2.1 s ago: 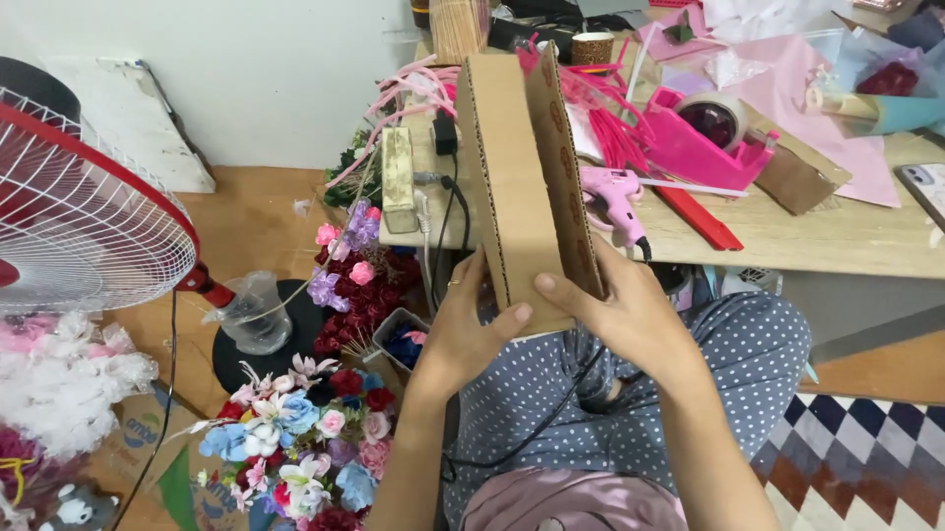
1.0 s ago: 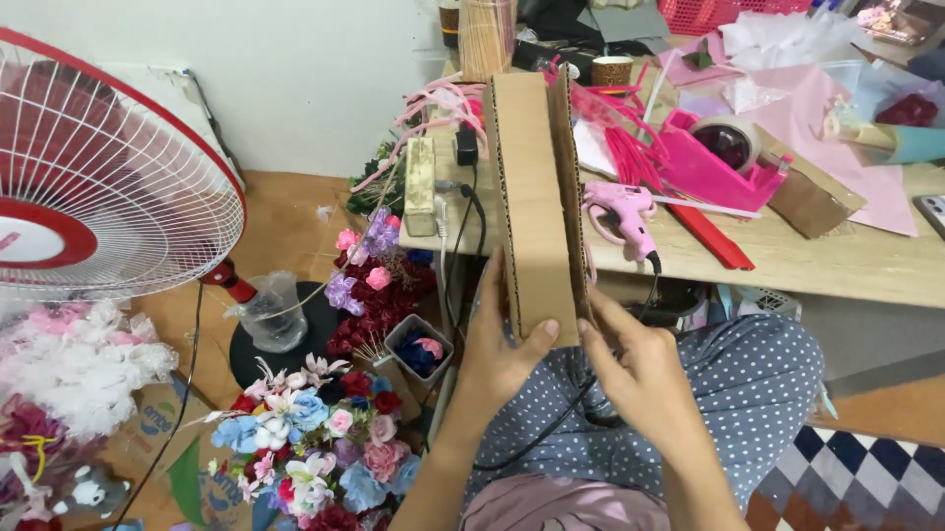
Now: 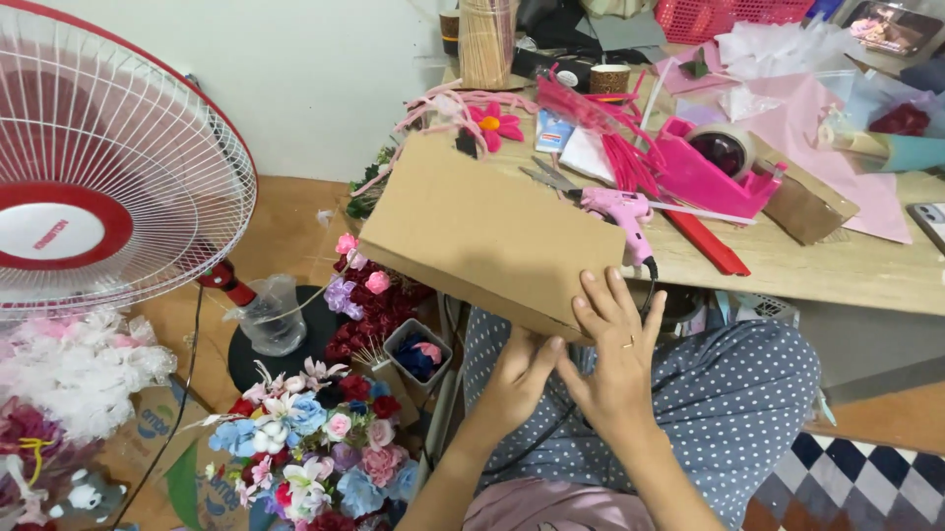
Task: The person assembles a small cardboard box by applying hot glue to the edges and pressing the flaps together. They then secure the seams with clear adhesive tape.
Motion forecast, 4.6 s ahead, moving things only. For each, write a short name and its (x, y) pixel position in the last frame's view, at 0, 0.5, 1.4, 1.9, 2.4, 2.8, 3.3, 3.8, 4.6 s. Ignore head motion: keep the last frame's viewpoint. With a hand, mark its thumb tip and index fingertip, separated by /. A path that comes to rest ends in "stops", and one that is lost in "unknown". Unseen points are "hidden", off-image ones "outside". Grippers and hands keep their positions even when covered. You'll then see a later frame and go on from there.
brown cardboard box with white foam end: (492, 239) (496, 283) (539, 381) (556, 417) (554, 427) (561, 426) (517, 381) (529, 391) (532, 394)
left hand: (555, 345)/(557, 307) (550, 399)/(544, 390) (513, 343)/(501, 314) (520, 398)/(516, 339) (518, 465)/(557, 324) (519, 384)/(501, 340) (592, 450)/(513, 331) (516, 463)/(485, 342) (482, 466)/(502, 357)
right hand: (557, 345)/(573, 303) (566, 343)/(571, 319) (583, 362)/(590, 336) (602, 398)/(626, 356) (615, 406)/(616, 398) (626, 386)/(627, 393) (591, 409)/(597, 423) (586, 419)/(596, 384) (597, 401)/(609, 394)

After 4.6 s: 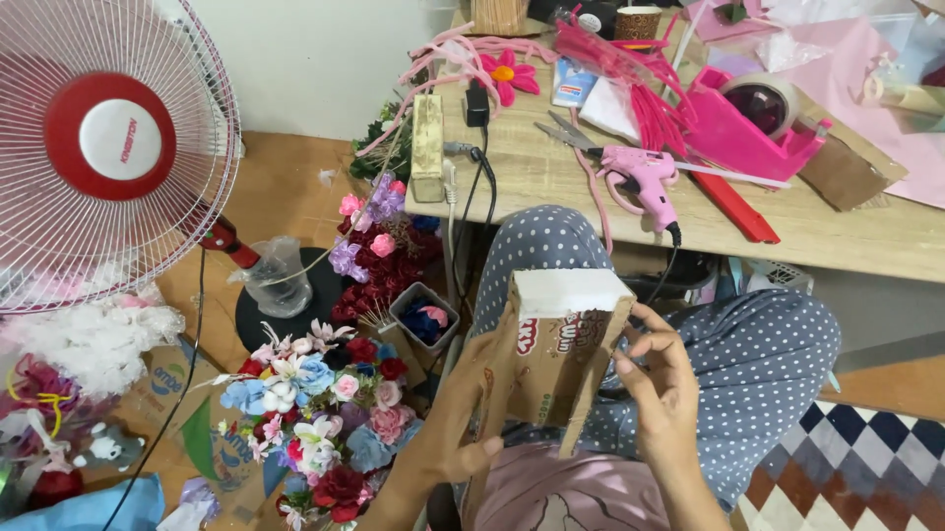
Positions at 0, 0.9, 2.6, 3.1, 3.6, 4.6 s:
brown cardboard box with white foam end: (554, 361) (540, 372) (540, 364) (545, 363) (541, 360) (556, 338)
pink hot glue gun: (644, 177) (644, 177) (644, 177) (644, 177) (644, 177) (729, 215)
left hand: (505, 438)/(523, 324) (471, 431)/(511, 313) (513, 387)/(478, 286) (514, 382)/(479, 287) (511, 383)/(478, 286) (539, 361)/(477, 262)

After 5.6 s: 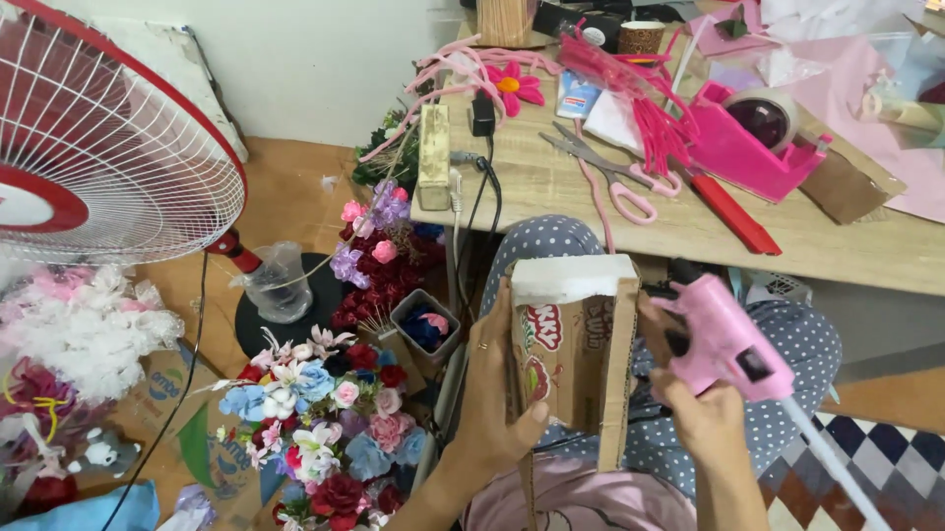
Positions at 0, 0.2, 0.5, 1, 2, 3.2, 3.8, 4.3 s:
brown cardboard box with white foam end: (570, 361) (567, 371) (563, 368) (576, 357) (592, 365) (593, 372) stops
pink hot glue gun: (727, 342) (702, 379) (695, 398) (707, 347) (640, 355) (646, 358) (669, 368) (679, 370)
left hand: (554, 398)/(508, 292) (560, 399)/(505, 292) (549, 395)/(494, 290) (530, 412)/(513, 302) (570, 433)/(553, 309) (596, 442)/(555, 311) (602, 440)/(549, 311) (601, 437)/(544, 309)
right hand: (662, 384)/(664, 360) (647, 408)/(660, 352) (654, 424)/(670, 358) (672, 385)/(671, 361) (629, 399)/(637, 330) (631, 397)/(622, 341) (646, 409)/(635, 342) (655, 410)/(656, 358)

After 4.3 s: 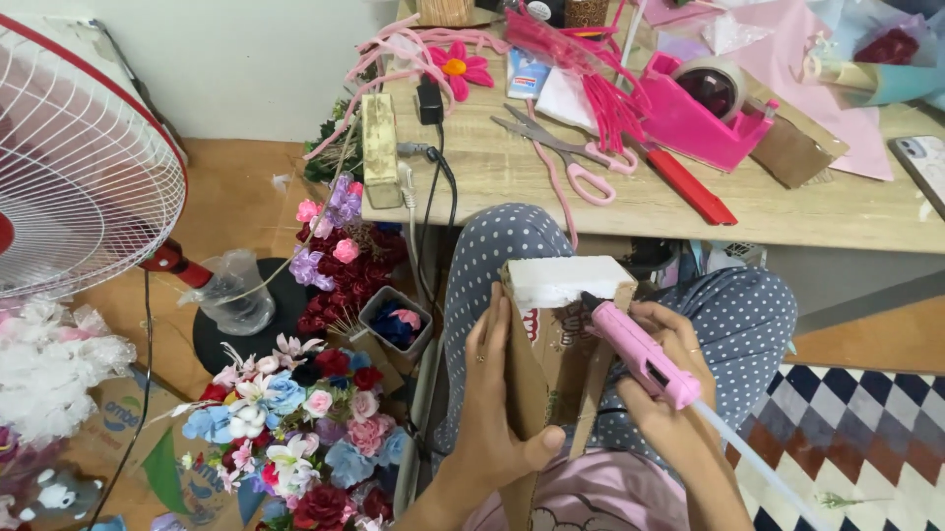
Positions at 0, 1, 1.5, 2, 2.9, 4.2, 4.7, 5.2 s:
brown cardboard box with white foam end: (558, 361) (560, 365) (564, 363) (569, 361) (576, 366) (562, 366) (502, 354) (496, 348)
pink hot glue gun: (644, 354) (663, 366) (670, 367) (672, 367) (687, 380) (694, 350) (596, 149) (588, 145)
left hand: (570, 428)/(507, 298) (582, 430)/(510, 303) (597, 447)/(534, 305) (623, 434)/(540, 305) (616, 439)/(533, 310) (585, 424)/(500, 297) (444, 367)/(421, 270) (440, 355)/(421, 262)
right hand: (627, 387)/(625, 335) (646, 399)/(634, 337) (653, 402)/(637, 325) (643, 398)/(637, 331) (653, 407)/(646, 408) (661, 388)/(650, 347) (605, 173)/(603, 168) (600, 159)/(616, 164)

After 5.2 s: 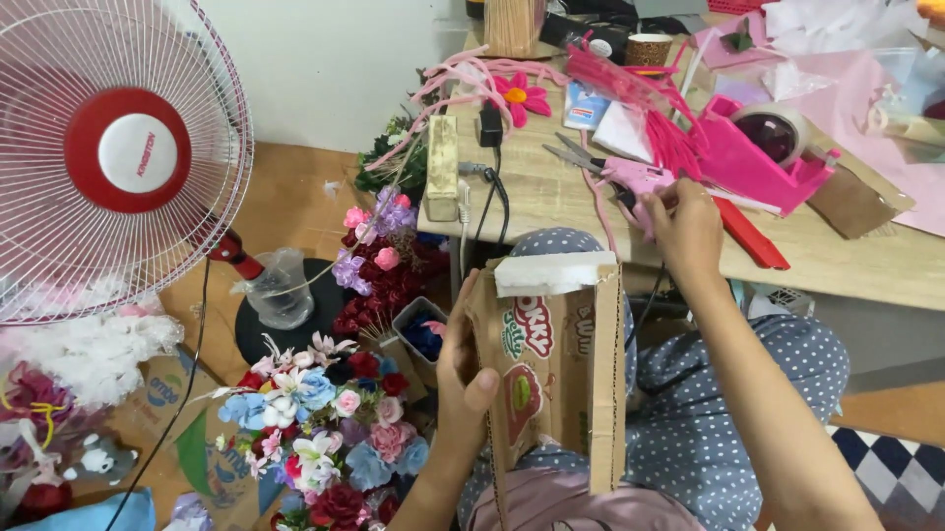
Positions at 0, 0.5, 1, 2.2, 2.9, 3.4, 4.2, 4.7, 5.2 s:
brown cardboard box with white foam end: (546, 369) (555, 367) (628, 369) (709, 379) (712, 370) (710, 369) (718, 373) (736, 426) (735, 427)
left hand: (498, 369)/(477, 279) (502, 382)/(486, 285) (580, 432)/(571, 294) (686, 371)/(662, 298) (724, 402)/(667, 302) (726, 398)/(664, 302) (736, 414)/(635, 288) (717, 447)/(750, 336) (687, 437)/(724, 379)
right hand: (649, 199)/(664, 205) (628, 318)/(612, 275) (715, 361)/(696, 292) (752, 404)/(787, 343) (735, 422)/(781, 361) (735, 420)/(778, 357) (716, 430)/(781, 355) (750, 475)/(726, 382) (750, 451)/(745, 369)

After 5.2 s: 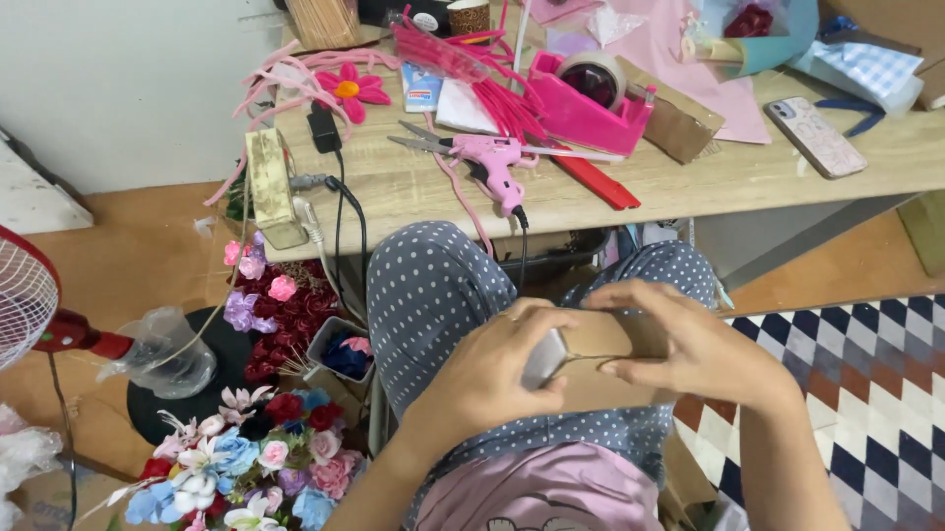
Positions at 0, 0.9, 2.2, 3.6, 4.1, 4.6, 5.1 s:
brown cardboard box with white foam end: (598, 361) (477, 264) (476, 257) (507, 335) (542, 416) (550, 418) (498, 373)
left hand: (555, 388)/(571, 323) (382, 365)/(385, 322) (382, 345)/(384, 299) (421, 403)/(445, 341) (507, 437)/(527, 388) (510, 428)/(526, 384) (445, 388)/(454, 334)
right hand: (619, 377)/(600, 300) (601, 231)/(595, 200) (597, 242)/(599, 194) (602, 320)/(603, 273) (604, 367)/(596, 342) (614, 358)/(591, 342) (650, 313)/(630, 302)

